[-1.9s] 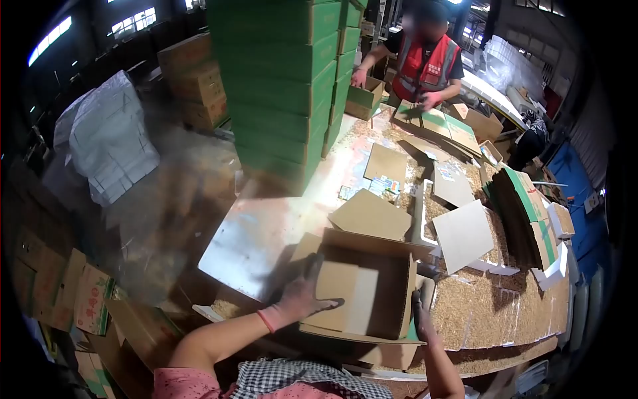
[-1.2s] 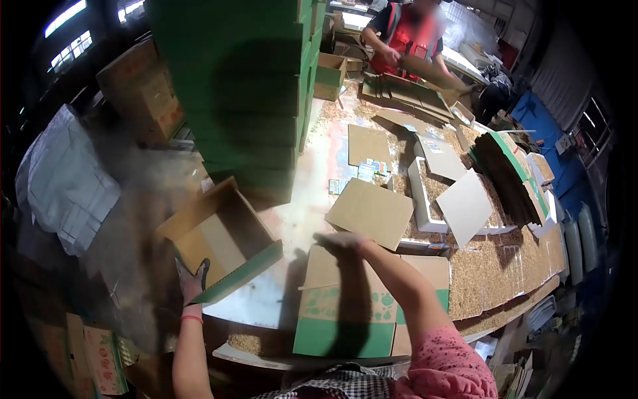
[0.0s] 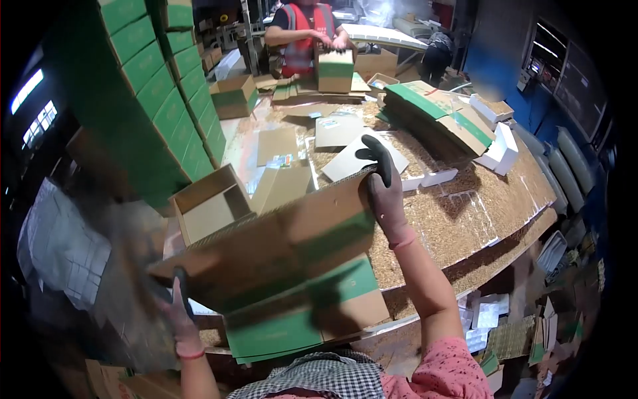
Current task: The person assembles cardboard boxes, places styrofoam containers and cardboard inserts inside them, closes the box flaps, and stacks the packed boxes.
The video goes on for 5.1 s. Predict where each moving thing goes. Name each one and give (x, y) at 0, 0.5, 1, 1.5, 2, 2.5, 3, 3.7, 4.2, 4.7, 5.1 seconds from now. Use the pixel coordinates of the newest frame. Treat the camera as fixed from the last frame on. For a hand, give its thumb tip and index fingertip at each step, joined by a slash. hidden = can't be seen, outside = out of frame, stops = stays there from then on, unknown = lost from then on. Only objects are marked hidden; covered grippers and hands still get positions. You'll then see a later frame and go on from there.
green and brown cardboard box: (274, 244) (286, 319) (285, 287) (252, 290) (284, 291) (304, 287) (279, 301) (291, 302) (288, 280) (287, 281) (287, 286)
styrofoam tray filled with husks: (396, 245) (396, 245) (396, 245) (396, 245) (396, 245) (405, 242) (393, 234) (274, 278) (274, 281) hidden hidden
cardboard insert sheet: (354, 163) (354, 163) (354, 163) (354, 163) (354, 163) (354, 163) (354, 163) (354, 163) (359, 166) (271, 287) (276, 282)
left hand: (182, 280)/(159, 268) (199, 270)/(194, 242) (332, 321)/(347, 298) (240, 285)/(230, 230) (218, 268)/(210, 242) (219, 261)/(224, 255) (218, 257)/(229, 236) (213, 266)/(218, 240) (211, 269)/(208, 241) (205, 266)/(194, 234) (273, 312)/(281, 285)
right hand: (372, 178)/(366, 146) (317, 295)/(309, 279) (289, 201)/(288, 163) (342, 271)/(344, 246) (271, 335)/(277, 316) (403, 264)/(424, 275) (431, 284)/(437, 253) (317, 275)/(319, 265) (372, 182)/(367, 165) (282, 311)/(268, 309) (344, 214)/(344, 206)

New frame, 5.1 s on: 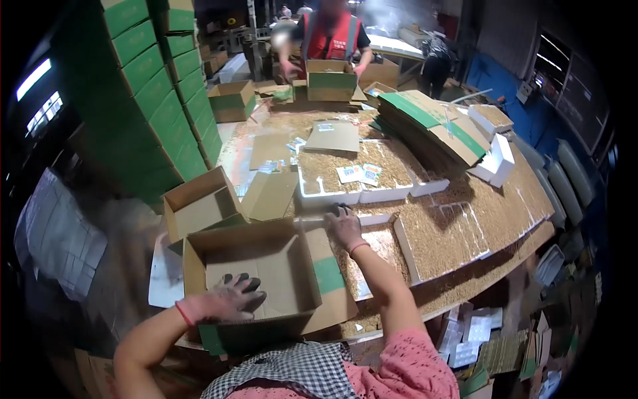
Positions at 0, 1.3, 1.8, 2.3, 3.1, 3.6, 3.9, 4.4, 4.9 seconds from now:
green and brown cardboard box: (257, 284) (280, 177) (199, 202) (193, 200) stops
green and brown cardboard box: hidden (283, 294) (283, 294) (286, 285) (279, 284) (308, 262) (291, 271) (307, 262) (295, 280)
left hand: (248, 310)/(257, 285) (181, 242)/(177, 229) (187, 233)/(186, 225) (206, 272)/(197, 277) (215, 251)/(205, 228) (337, 312)/(352, 289) (324, 304)/(341, 263) (233, 256)/(237, 234) (241, 259)/(242, 247)
right hand: (328, 220)/(328, 212) (323, 169)/(334, 145) (219, 185)/(222, 190) (320, 236)/(333, 219) (338, 275)/(340, 258) (313, 167)/(323, 132) (330, 219)/(334, 199) (282, 300)/(294, 272) (440, 264)/(453, 271)

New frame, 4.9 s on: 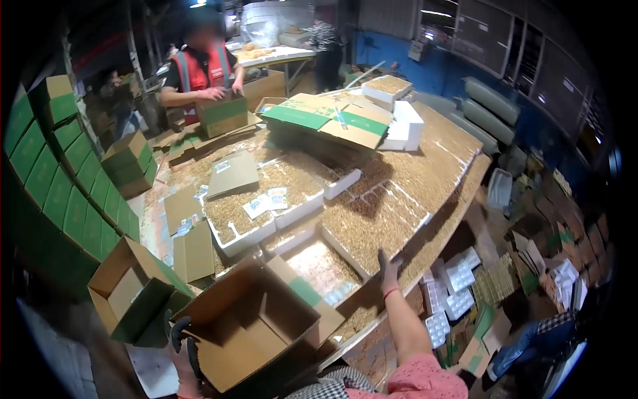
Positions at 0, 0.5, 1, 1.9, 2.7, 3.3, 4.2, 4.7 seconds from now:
green and brown cardboard box: (249, 329) (254, 327) (257, 375) (235, 308) (228, 330) (221, 346) (235, 316) (137, 240)
styrofoam tray filled with husks: (364, 231) (368, 242) (274, 294) (237, 331) (237, 331) hidden hidden hidden
cardboard insert sheet: (232, 174) (232, 174) (232, 174) (232, 174) (218, 200) (227, 328) hidden hidden
left hand: (188, 335)/(186, 323) (185, 328)/(186, 316) (196, 311)/(195, 278) (203, 270)/(171, 237) (177, 336)/(164, 314) (173, 339)/(165, 318) (222, 350)/(189, 328) (130, 329)/(112, 319)
right hand: (383, 251)/(400, 250) (401, 250)/(392, 243) (320, 262)/(312, 248) (233, 230)/(226, 222) (244, 212)/(225, 198) (233, 364)/(205, 342) (273, 289)/(274, 277) (172, 220)/(172, 216)

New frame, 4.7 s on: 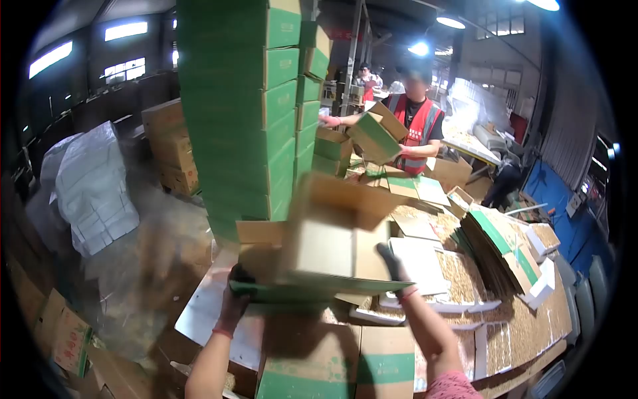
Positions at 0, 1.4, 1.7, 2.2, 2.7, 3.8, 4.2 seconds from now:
green and brown cardboard box: (339, 239) (281, 239) stops
green and brown cardboard box: (337, 361) (337, 361) (337, 361) (363, 334) (348, 343) (368, 348) (350, 365)
left hand: (254, 292)/(238, 267) (341, 374)/(359, 359) (273, 337)/(265, 325) (312, 367)/(297, 334) (309, 327)/(310, 305) (334, 352)/(326, 320) (343, 354)/(336, 327)
right hand: (384, 250)/(377, 244) (364, 393)/(367, 370) (424, 322)/(424, 316) (449, 327)/(456, 311) (450, 398)/(444, 383) outside/(417, 380) (500, 357)/(513, 351)

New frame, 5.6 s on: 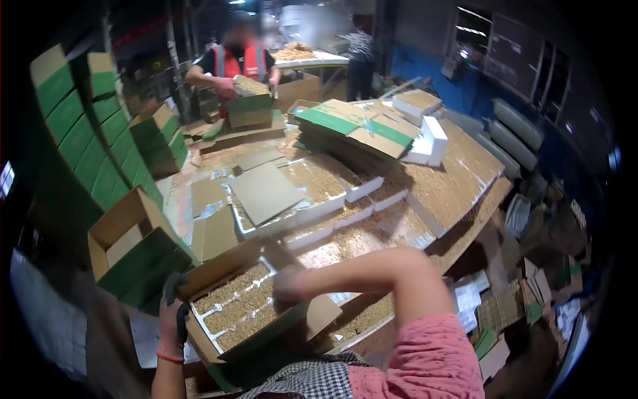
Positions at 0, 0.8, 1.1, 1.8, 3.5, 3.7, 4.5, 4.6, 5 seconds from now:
green and brown cardboard box: (249, 309) (242, 314) (242, 314) (242, 314) (244, 317) (248, 294) (144, 251) (116, 224) (116, 224)
cardboard insert sheet: (265, 193) (262, 196) (226, 183) (234, 326) hidden hidden hidden hidden hidden
left hand: (183, 306)/(180, 277) (272, 227)/(268, 201) (229, 183)/(234, 172) (194, 321)/(197, 312) (223, 331)/(187, 313) (223, 320)/(191, 298) (115, 296)/(99, 297) (127, 321)/(123, 331) (159, 329)/(138, 332)
right hand: (282, 302)/(284, 294) (332, 198)/(331, 196) (277, 286)/(265, 277) (260, 320)/(229, 305) (275, 284)/(276, 267) (284, 269)/(282, 266) (165, 217)/(163, 204) (165, 238)/(159, 223) (186, 297)/(169, 280)

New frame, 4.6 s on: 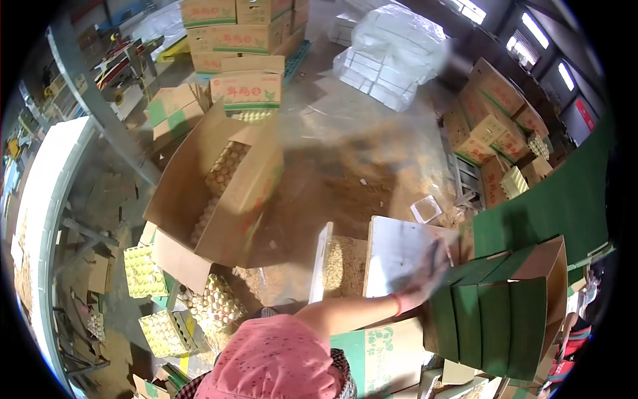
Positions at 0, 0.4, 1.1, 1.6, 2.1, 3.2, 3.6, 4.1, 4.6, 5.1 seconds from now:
green and brown cardboard box: (379, 359) (398, 394) outside outside outside (401, 380) (402, 383) outside outside outside
styrofoam tray filled with husks: outside outside outside outside outside outside outside outside (405, 396) (405, 396)
left hand: (444, 274)/(432, 248) (433, 361)/(439, 319) (455, 389)/(473, 374) outside (406, 397)/(447, 386) (431, 325)/(441, 319) (430, 333)/(445, 331) (439, 381)/(464, 380) (450, 354)/(463, 350) outside
right hand: (489, 347)/(502, 341) (440, 384)/(462, 376) outside outside outside outside outside outside (470, 393)/(472, 392) outside

